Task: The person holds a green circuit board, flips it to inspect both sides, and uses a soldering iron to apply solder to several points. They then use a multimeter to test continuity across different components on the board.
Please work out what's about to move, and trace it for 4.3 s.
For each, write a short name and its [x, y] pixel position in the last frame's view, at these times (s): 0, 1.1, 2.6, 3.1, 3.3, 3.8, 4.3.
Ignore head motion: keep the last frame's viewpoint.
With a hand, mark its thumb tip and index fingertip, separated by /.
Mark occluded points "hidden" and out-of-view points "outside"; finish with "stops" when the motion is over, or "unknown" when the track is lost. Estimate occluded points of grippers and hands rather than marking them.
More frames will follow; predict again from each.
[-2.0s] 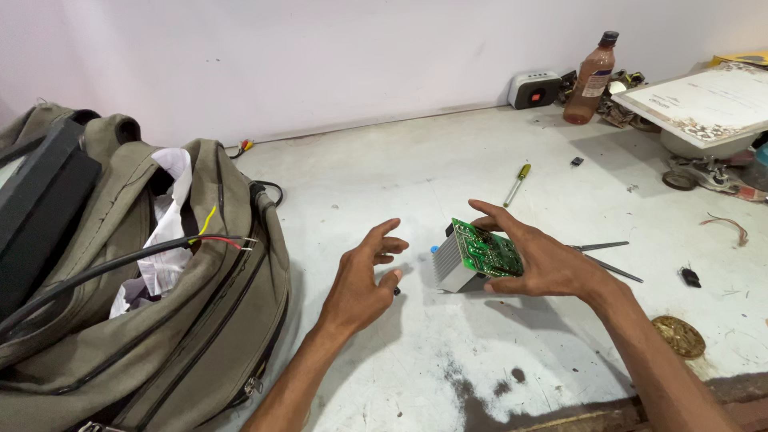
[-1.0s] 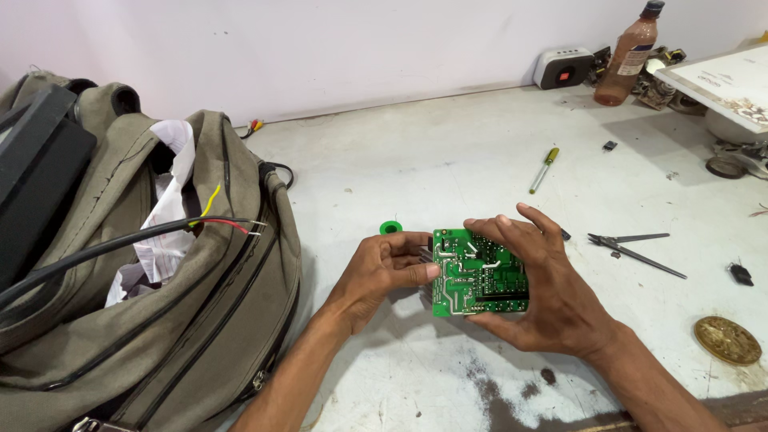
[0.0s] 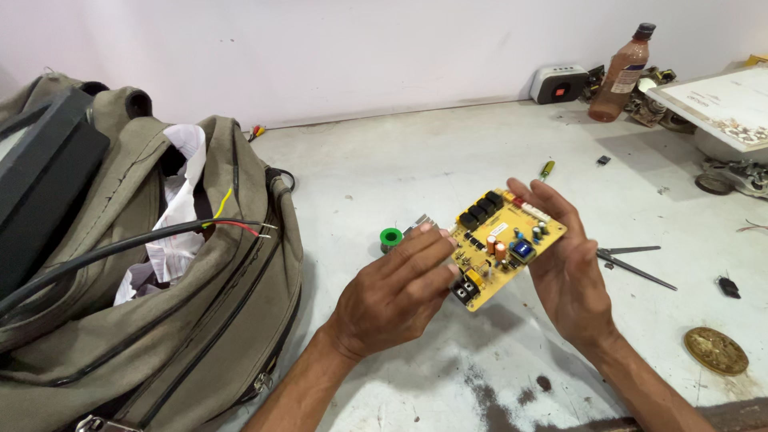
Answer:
green and yellow circuit board with heat sink: [498, 246] [449, 231] [473, 253] [473, 255] stops
left hand: [456, 291]/[453, 267] [395, 249]/[398, 221] [414, 268]/[419, 237] [412, 269]/[419, 239] [411, 269]/[418, 238] [412, 268]/[419, 239] [418, 273]/[423, 243]
right hand: [592, 243]/[536, 186] [495, 276]/[481, 255] [505, 255]/[501, 248] [521, 233]/[513, 225] [525, 229]/[517, 219] [532, 222]/[524, 216] [530, 226]/[523, 217]

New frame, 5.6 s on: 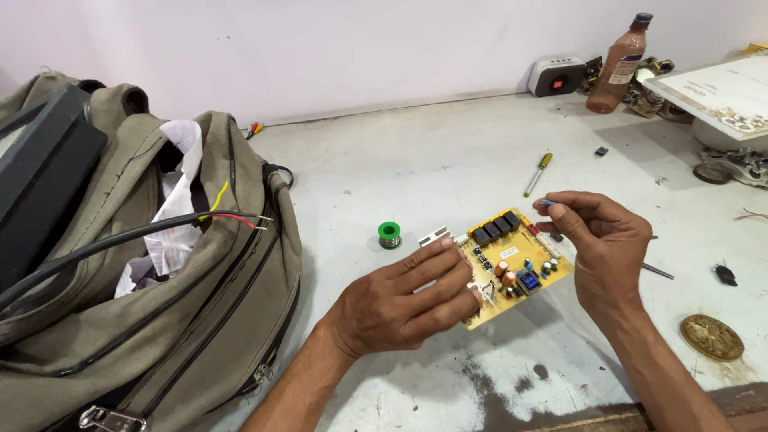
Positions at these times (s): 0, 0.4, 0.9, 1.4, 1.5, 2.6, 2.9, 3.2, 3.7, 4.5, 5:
green and yellow circuit board with heat sink: [502, 264] [495, 283] [497, 275] [500, 276] [498, 276] [487, 268] [486, 269] [483, 267] [474, 266] [467, 264] [467, 262]
small blue disc capacitor: [546, 204] [570, 199] [536, 214] [528, 219] [526, 221] hidden hidden hidden hidden hidden hidden
left hand: [466, 307]/[470, 293] [444, 291]/[444, 244] [435, 280]/[442, 253] [437, 278]/[443, 254] [437, 277]/[443, 253] [430, 269]/[436, 251] [431, 270]/[435, 251] [428, 267]/[432, 249] [434, 272]/[433, 244] [425, 272]/[427, 241] [427, 275]/[428, 240]
right hand: [555, 207]/[551, 198] [576, 201]/[576, 190] [545, 214]/[540, 202] [537, 216]/[530, 208] [534, 217]/[527, 209] [513, 253]/[508, 258] [504, 262]/[507, 263] [505, 260]/[509, 266] [597, 213]/[591, 200] outside outside

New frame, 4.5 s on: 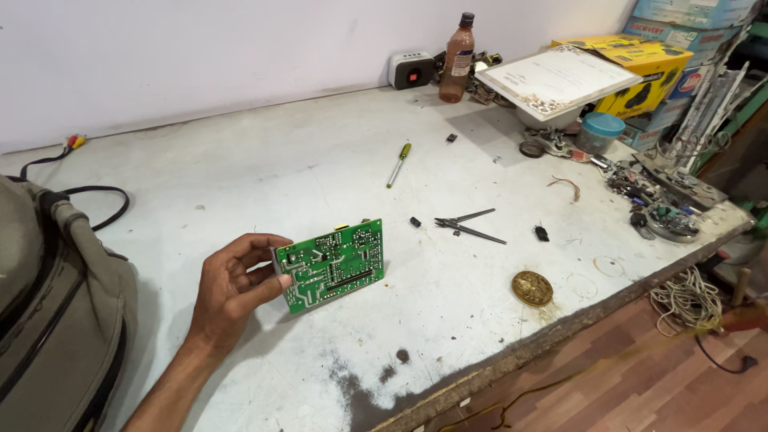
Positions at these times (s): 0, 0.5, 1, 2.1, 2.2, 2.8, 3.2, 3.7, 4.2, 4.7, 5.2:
green and yellow circuit board with heat sink: [331, 265] [331, 263] [332, 264] [335, 253] stops
yellow soldering iron: [691, 232] [648, 276] [642, 279] [413, 295] [414, 294] [420, 285] [427, 263] [425, 259] [427, 261] [438, 257] [427, 256]
left hand: [287, 281]/[289, 248] [290, 284]/[289, 248] [289, 286]/[290, 248] [285, 272]/[289, 243] stops
right hand: outside/[744, 173] [672, 262]/[659, 262] [669, 271]/[661, 270] [427, 288]/[424, 277] [428, 288]/[424, 278] [437, 275]/[431, 269] [449, 247]/[435, 255] [451, 240]/[437, 254] [450, 240]/[439, 258] [463, 238]/[449, 255] [455, 236]/[436, 248]

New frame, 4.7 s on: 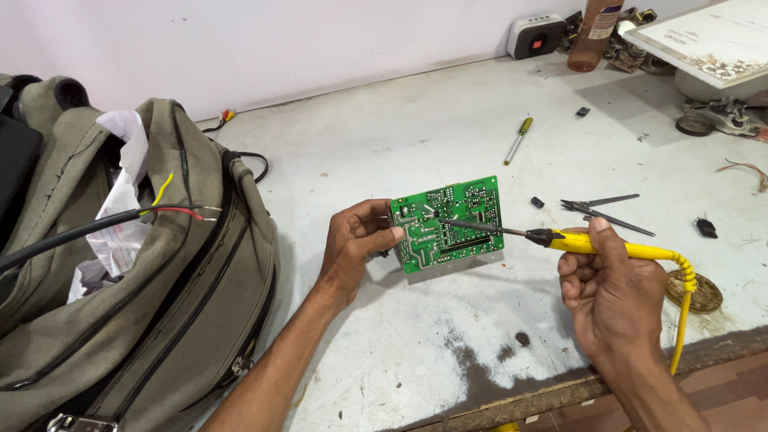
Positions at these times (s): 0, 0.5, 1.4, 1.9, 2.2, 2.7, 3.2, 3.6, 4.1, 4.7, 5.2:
green and yellow circuit board with heat sink: [448, 223] [449, 227] [451, 227] [452, 228] [450, 228] [451, 228] [449, 230] [447, 239] [447, 241] [494, 285] [488, 287]
yellow soldering iron: [569, 241] [557, 238] [553, 236] [554, 237] [553, 236] [555, 236] [739, 231] outside outside hidden hidden
left hand: [400, 237]/[403, 214] [401, 241]/[404, 214] [403, 241]/[406, 214] [404, 241]/[408, 215] [404, 243]/[407, 216] [404, 242]/[406, 216] [411, 243]/[409, 214] [406, 249]/[404, 220] [407, 261]/[405, 223] [425, 308]/[454, 281] [419, 302]/[454, 271]
right hand: [599, 223]/[578, 241] [589, 220]/[564, 232] [586, 220]/[560, 232] [587, 221]/[562, 231] [585, 221]/[560, 232] [586, 219]/[566, 237] outside/[757, 233] outside outside [569, 190]/[554, 181] [478, 238]/[478, 228]

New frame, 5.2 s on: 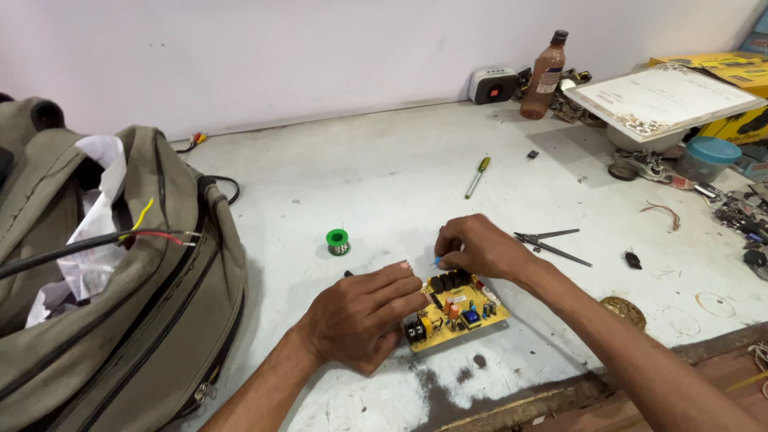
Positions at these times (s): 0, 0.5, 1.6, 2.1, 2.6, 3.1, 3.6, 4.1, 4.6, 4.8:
small blue disc capacitor: [438, 260] hidden hidden [444, 313] [441, 311] stops
left hand: [388, 324]/[421, 295] [411, 319]/[429, 306] [416, 326]/[426, 308] [415, 325]/[425, 306] [412, 326]/[425, 303] [412, 327]/[427, 303] [407, 325]/[427, 304] [411, 328]/[425, 300] [402, 320]/[421, 296] [400, 319]/[421, 295]
right hand: [443, 265]/[443, 256] [454, 310]/[444, 300] [450, 309]/[442, 311] [450, 314]/[444, 311] [449, 316]/[442, 311] [451, 316]/[445, 311] [450, 317]/[446, 313] [448, 316]/[436, 309] stops

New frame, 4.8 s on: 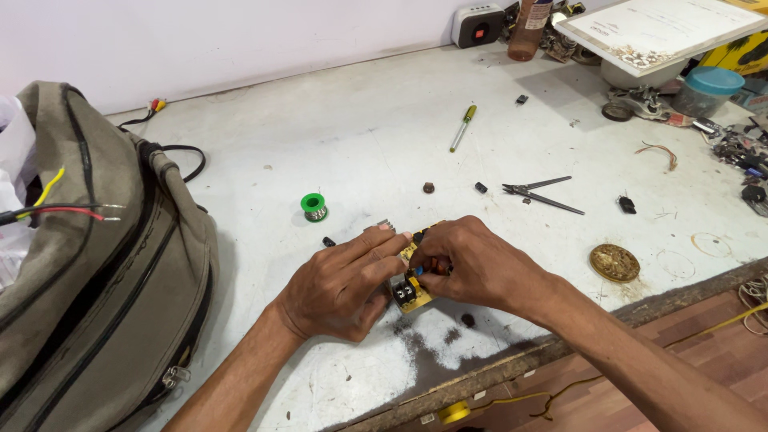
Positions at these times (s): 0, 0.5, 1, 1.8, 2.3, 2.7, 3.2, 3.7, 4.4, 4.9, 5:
green and yellow circuit board with heat sink: [418, 281] [417, 279] [415, 279] [415, 276] [423, 254] [417, 240] [432, 257] [437, 277] [431, 283] [429, 288] [429, 289]
small blue disc capacitor: [419, 271] [418, 270] [416, 270] [411, 259] [407, 253] [407, 253] [407, 253] [434, 196] [422, 251] [413, 275] [410, 280]
left hand: [380, 286]/[398, 260] [378, 286]/[399, 258] [377, 287]/[398, 257] [378, 286]/[399, 252] [372, 278]/[395, 241] [370, 271]/[388, 231] [373, 288]/[385, 248] [378, 312]/[400, 262] [380, 301]/[400, 261] [380, 308]/[400, 262] [381, 309]/[401, 259]
right hand: [429, 276]/[420, 269] [428, 277]/[417, 267] [427, 275]/[417, 268] [426, 273]/[412, 268] [431, 240]/[419, 226] [459, 234]/[465, 190] [502, 218]/[491, 204] [442, 206]/[440, 188] [437, 256]/[425, 242] [421, 281]/[412, 267] [422, 285]/[407, 268]

